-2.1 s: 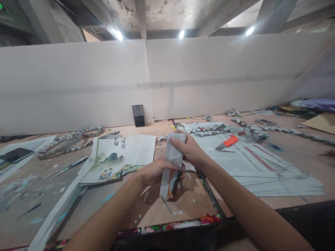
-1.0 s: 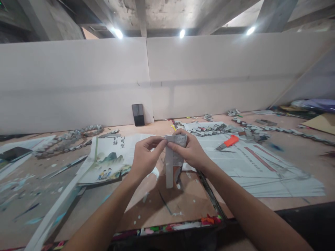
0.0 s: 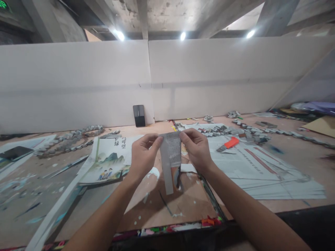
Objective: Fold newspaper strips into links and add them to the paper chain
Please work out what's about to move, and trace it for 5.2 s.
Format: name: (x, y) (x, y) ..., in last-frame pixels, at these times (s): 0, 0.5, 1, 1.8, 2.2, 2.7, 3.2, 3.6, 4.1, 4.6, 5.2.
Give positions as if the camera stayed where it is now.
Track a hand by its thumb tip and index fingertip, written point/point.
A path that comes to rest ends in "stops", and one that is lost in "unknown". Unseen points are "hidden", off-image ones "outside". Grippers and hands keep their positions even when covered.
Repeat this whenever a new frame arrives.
printed newspaper strip: (171, 159) (170, 159) (172, 153) (173, 152) (170, 150) (167, 146) (172, 141) (169, 139) (167, 136) (161, 131) (166, 127)
left hand: (162, 137)/(161, 139) (163, 140)/(163, 141) (168, 141)/(167, 142) (170, 145)/(170, 148) (167, 142)/(165, 147) (163, 139)/(162, 143) (169, 147)/(170, 150) (168, 144)/(167, 150) (165, 142)/(165, 147) (161, 138)/(162, 142) (164, 145)/(163, 149)
right hand: (181, 133)/(180, 138) (179, 134)/(176, 139) (177, 135)/(176, 141) (180, 131)/(179, 140) (178, 132)/(178, 143) (171, 143)/(170, 147) (177, 135)/(176, 141) (175, 135)/(174, 143) (173, 138)/(172, 152) (170, 145)/(173, 155) (168, 148)/(169, 153)

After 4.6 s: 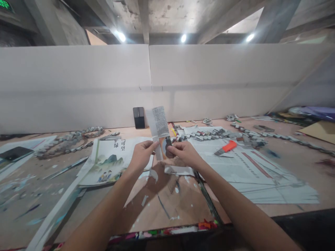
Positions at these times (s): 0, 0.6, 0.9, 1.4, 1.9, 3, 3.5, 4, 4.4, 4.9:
printed newspaper strip: (160, 135) (165, 130) (167, 134) (168, 141) (168, 151) (167, 153) (162, 155) (168, 155) stops
left hand: (160, 141)/(161, 145) (163, 148)/(163, 152) (167, 154)/(165, 154) (167, 163)/(164, 165) (168, 168)/(168, 172) (165, 163)/(168, 164) (174, 160)/(166, 164) (176, 154)/(175, 164) (177, 154)/(175, 160) (174, 152)/(175, 165)
right hand: (169, 148)/(172, 158) (167, 151)/(169, 156) (168, 151)/(170, 155) (174, 141)/(173, 141) (182, 135)/(182, 136) (172, 145)/(172, 144) (176, 141)/(170, 138) (174, 141)/(175, 146) (174, 140)/(178, 146) (174, 140)/(178, 146)

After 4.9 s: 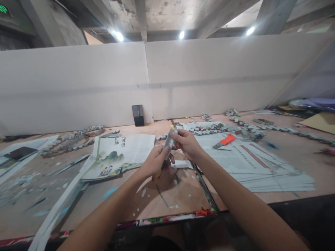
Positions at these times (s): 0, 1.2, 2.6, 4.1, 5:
left hand: (171, 146)/(173, 158) (168, 145)/(172, 155) (169, 145)/(171, 163) (166, 142)/(165, 146) (164, 142)/(164, 146)
right hand: (170, 133)/(175, 140) (173, 129)/(176, 141) (167, 139)/(169, 141) stops

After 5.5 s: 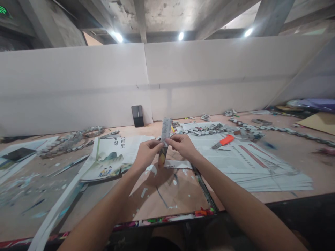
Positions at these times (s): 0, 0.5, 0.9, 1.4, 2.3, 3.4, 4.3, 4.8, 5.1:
printed newspaper strip: (164, 142) (164, 140) (162, 137) (165, 133) (162, 130) (155, 133) (163, 144) stops
left hand: (165, 144)/(165, 146) (164, 143)/(165, 145) (162, 141)/(163, 144) (165, 148)/(166, 152) (162, 144)/(162, 147) (161, 142)/(161, 146) (157, 153)/(162, 154) stops
right hand: (166, 140)/(169, 146) (166, 141)/(168, 147) (164, 147)/(166, 151) (167, 142)/(169, 146) (164, 144)/(167, 151) (162, 154)/(163, 158) (167, 145)/(166, 144) (170, 145)/(166, 145) (171, 142)/(169, 142)

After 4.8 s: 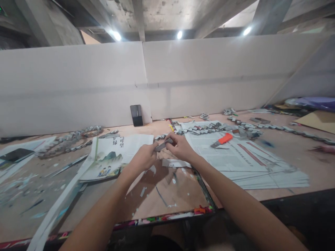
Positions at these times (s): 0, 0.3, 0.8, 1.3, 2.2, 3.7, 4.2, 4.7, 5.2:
printed newspaper strip: (162, 146) (163, 146) (163, 143) (164, 143) (165, 142) (164, 141) (164, 141) (165, 140) (167, 137)
left hand: (153, 153)/(159, 153) (155, 153)/(162, 153) (166, 149)/(165, 152) (166, 147)/(162, 159) (164, 145)/(167, 152) (164, 143)/(166, 151) stops
right hand: (169, 144)/(165, 144) (170, 141)/(168, 141) (173, 135)/(170, 133) (169, 134)/(167, 133) (170, 133)/(168, 131) (166, 135)/(165, 141) (164, 136)/(166, 145) (168, 133)/(170, 139) (166, 136)/(170, 144)

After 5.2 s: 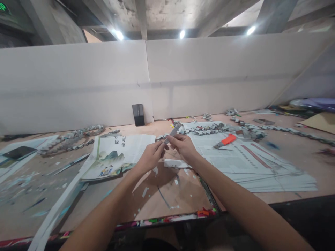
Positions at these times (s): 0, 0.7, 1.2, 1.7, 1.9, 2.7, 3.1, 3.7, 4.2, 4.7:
printed newspaper strip: (170, 137) (172, 134) (168, 126) (157, 120) (159, 121) (158, 117) (163, 120) (164, 115) (170, 121) (172, 118)
left hand: (166, 143)/(167, 152) (166, 143)/(170, 151) (173, 117)/(172, 123) (159, 107)/(161, 112) (161, 109)/(163, 114) (160, 112)/(157, 116) (166, 116)/(164, 121) (169, 120)/(170, 122) (172, 123)/(172, 130) (171, 120)/(172, 121)
right hand: (169, 136)/(173, 144) (166, 139)/(168, 145) (163, 131)/(168, 137) (161, 142)/(163, 145) (157, 128)/(161, 135) (169, 132)/(168, 136) (168, 128)/(170, 133) (168, 126)/(168, 133) (172, 121)/(171, 122) (172, 119)/(171, 121)

